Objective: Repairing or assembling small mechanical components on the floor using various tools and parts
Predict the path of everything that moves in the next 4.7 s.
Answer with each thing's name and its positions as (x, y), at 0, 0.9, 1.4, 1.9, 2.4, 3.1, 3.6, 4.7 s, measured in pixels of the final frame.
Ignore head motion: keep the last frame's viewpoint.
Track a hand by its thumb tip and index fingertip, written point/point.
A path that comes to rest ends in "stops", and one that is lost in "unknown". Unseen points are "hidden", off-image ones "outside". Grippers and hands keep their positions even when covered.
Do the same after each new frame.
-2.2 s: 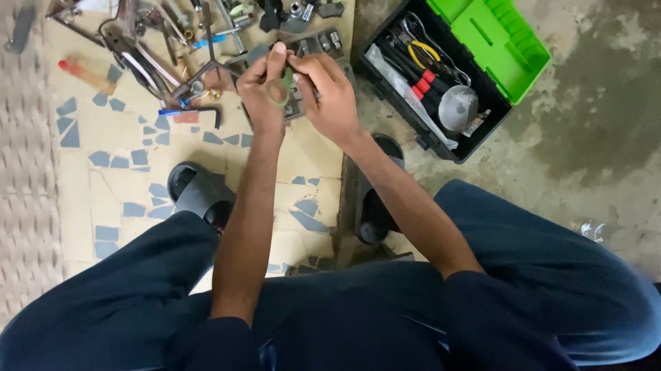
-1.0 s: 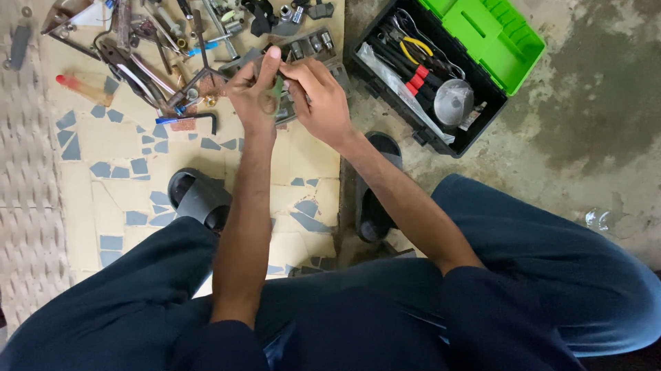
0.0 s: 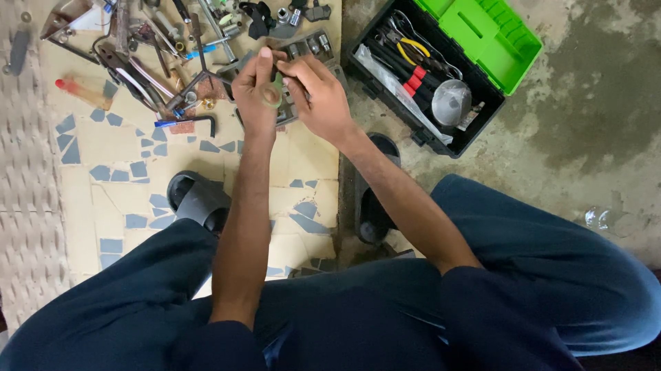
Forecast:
small green-handled scissors: (276, 85) (292, 63) (282, 82) (276, 86) (276, 85) (269, 91) (275, 92) (268, 94)
brown brake pad: (276, 62) (277, 56) (276, 61) (271, 64) (272, 65) (272, 68) (261, 73) (259, 71)
left hand: (265, 53)/(285, 62) (270, 59)/(286, 52) (267, 56)/(293, 47) (266, 62)/(286, 63) (270, 63)/(284, 64) (263, 60)/(285, 64) (274, 64)/(275, 79) (233, 61)/(279, 53)
right hand: (287, 78)/(281, 71) (304, 64)/(301, 53) (291, 77)/(287, 66) (286, 81)/(281, 76) (288, 83)/(283, 77) (282, 84)/(274, 74) (284, 89)/(279, 83) (282, 84)/(273, 72)

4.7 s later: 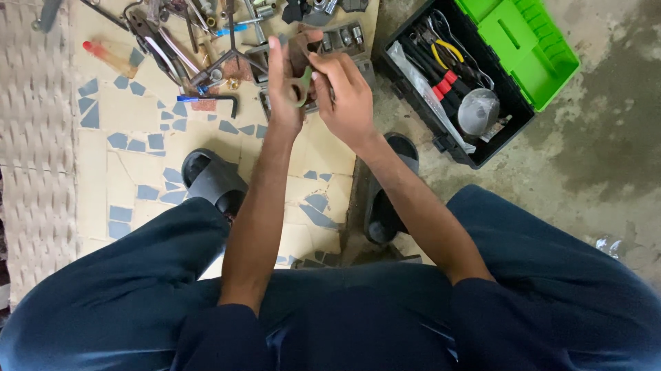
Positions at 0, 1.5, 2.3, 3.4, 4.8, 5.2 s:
small green-handled scissors: (304, 80) (296, 82) (296, 80) (329, 54) (325, 82) (329, 76)
brown brake pad: (297, 56) (306, 55) (295, 56) (305, 65) (284, 66) (280, 65)
left hand: (274, 43)/(320, 40) (296, 47)/(322, 54) (280, 45)/(319, 34) (297, 44)/(310, 36) (308, 66)/(296, 48) (305, 66)/(295, 45)
right hand: (319, 72)/(312, 59) (313, 75)/(306, 65) (313, 72)/(306, 59) (327, 52)/(328, 33) (329, 104)/(312, 62) (327, 64)/(316, 54)

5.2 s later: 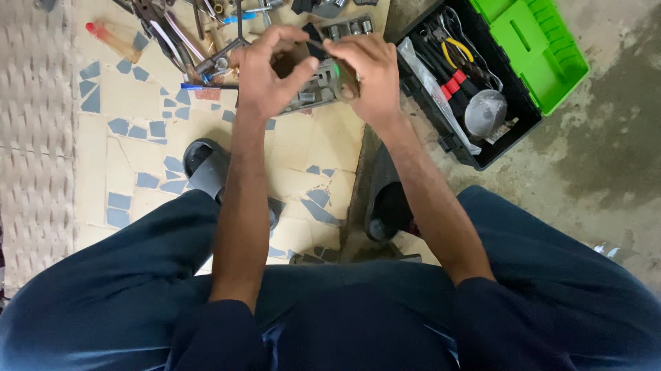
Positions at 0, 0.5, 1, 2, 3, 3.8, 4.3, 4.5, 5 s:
small green-handled scissors: (340, 70) (324, 72) (315, 76) (316, 76) (315, 79) (352, 54) (323, 101) (310, 96) (274, 75)
brown brake pad: (291, 57) (300, 46) (309, 48) (303, 50) (303, 54) (280, 50) (269, 108) (264, 113) (256, 117)
left hand: (318, 59)/(308, 37) (312, 38)/(312, 29) (306, 40)/(326, 36) (311, 45)/(317, 53) (311, 45)/(317, 40) (288, 38)/(294, 55) (262, 86)/(267, 88) (258, 97)/(259, 93) (247, 103)/(247, 103)
right hand: (338, 58)/(328, 47) (324, 67)/(325, 52) (324, 61)/(318, 56) (325, 63)/(319, 58) (320, 64)/(316, 59) (341, 52)/(346, 34) (318, 86)/(316, 80) (299, 86)/(310, 71) (269, 68)/(277, 79)

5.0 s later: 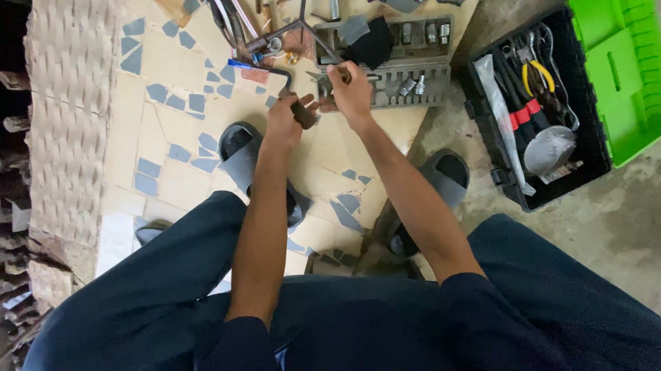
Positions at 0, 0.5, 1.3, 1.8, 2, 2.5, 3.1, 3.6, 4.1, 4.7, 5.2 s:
small green-handled scissors: (333, 75) (301, 62) stops
brown brake pad: (302, 111) (302, 97) (336, 68) (378, 91) (386, 106) (364, 81) (337, 51) (348, 73) (358, 61) (382, 104) (358, 111)
black cloth: (371, 45) (364, 37) (407, 38) (404, 80) (414, 96) (401, 78) (348, 91) (362, 105) (377, 109) (371, 138) (354, 143)
left hand: (295, 96)/(294, 95) (297, 91)/(301, 81) (335, 66)/(335, 58) (376, 91)/(384, 81) (394, 110)/(400, 93) (367, 77)/(387, 62) (319, 60)/(336, 20) (351, 72)/(362, 66) (380, 78)/(334, 44) (380, 95)/(397, 106) (349, 98)/(381, 108)
right hand: (329, 67)/(333, 78) (359, 42)/(360, 28) (426, 16)/(435, 25) (405, 69)/(407, 74) (428, 70)/(413, 49) (415, 67)/(408, 39) (351, 97)/(355, 94) (358, 104)/(359, 88) (361, 115)/(356, 97) (350, 132)/(364, 145) (381, 119)/(341, 122)

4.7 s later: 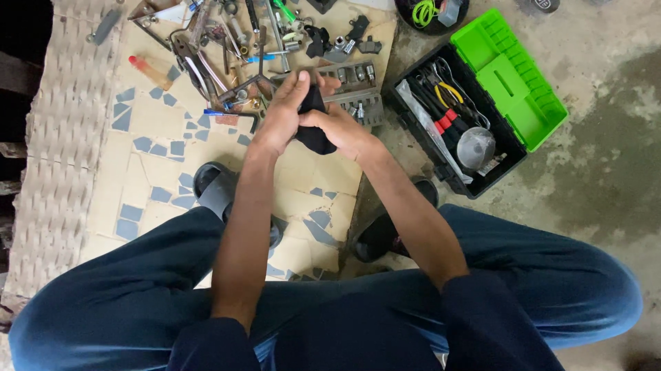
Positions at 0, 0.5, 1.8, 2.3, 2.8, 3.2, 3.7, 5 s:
brown brake pad: (310, 82) (291, 84) hidden hidden hidden hidden hidden hidden
black cloth: (314, 122) (302, 126) (340, 94) (360, 91) (445, 97) (528, 115) (568, 150) (547, 178)
left hand: (306, 73)/(323, 85) (282, 73)/(308, 82) (326, 81)/(342, 97) (344, 75)/(350, 67) (443, 72)/(438, 106) (540, 83)/(510, 109) (574, 133)/(554, 158) (561, 169)/(522, 172)
right hand: (298, 121)/(310, 129) (316, 102)/(291, 116) (336, 76)/(346, 105) (356, 82)/(377, 64) (458, 73)/(452, 106) (532, 104)/(510, 138) (595, 142)/(544, 168) (556, 160)/(536, 182)

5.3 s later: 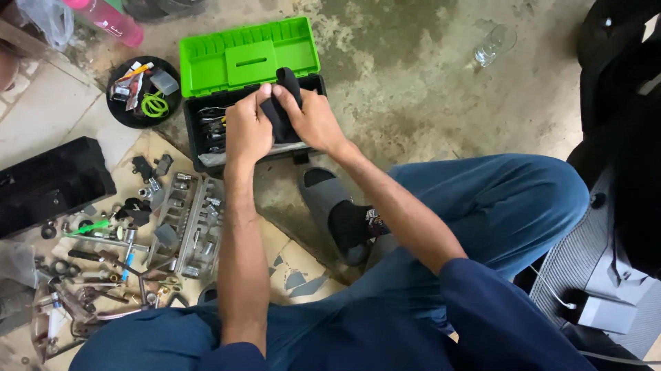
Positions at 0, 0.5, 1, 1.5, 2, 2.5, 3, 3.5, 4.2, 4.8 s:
black cloth: (283, 106) (292, 113) (295, 113) (286, 106) (260, 121) (269, 117) (282, 109) (247, 114) (254, 125) (250, 117)
left hand: (266, 88)/(275, 107) (279, 96)/(278, 128) (272, 111)/(287, 106) (267, 102)/(279, 88) (221, 94)/(247, 103) (249, 90)/(255, 105) (231, 97)/(238, 85) (225, 102)/(244, 106) (231, 102)/(254, 104) (244, 111)/(257, 121)
right hand: (273, 86)/(285, 113) (280, 94)/(294, 121) (285, 98)/(298, 122) (282, 86)/(288, 108) (256, 122)/(256, 120) (271, 129)/(276, 116) (273, 98)/(281, 95) (256, 130)/(240, 107) (273, 131)/(239, 114) (271, 126)/(243, 104)

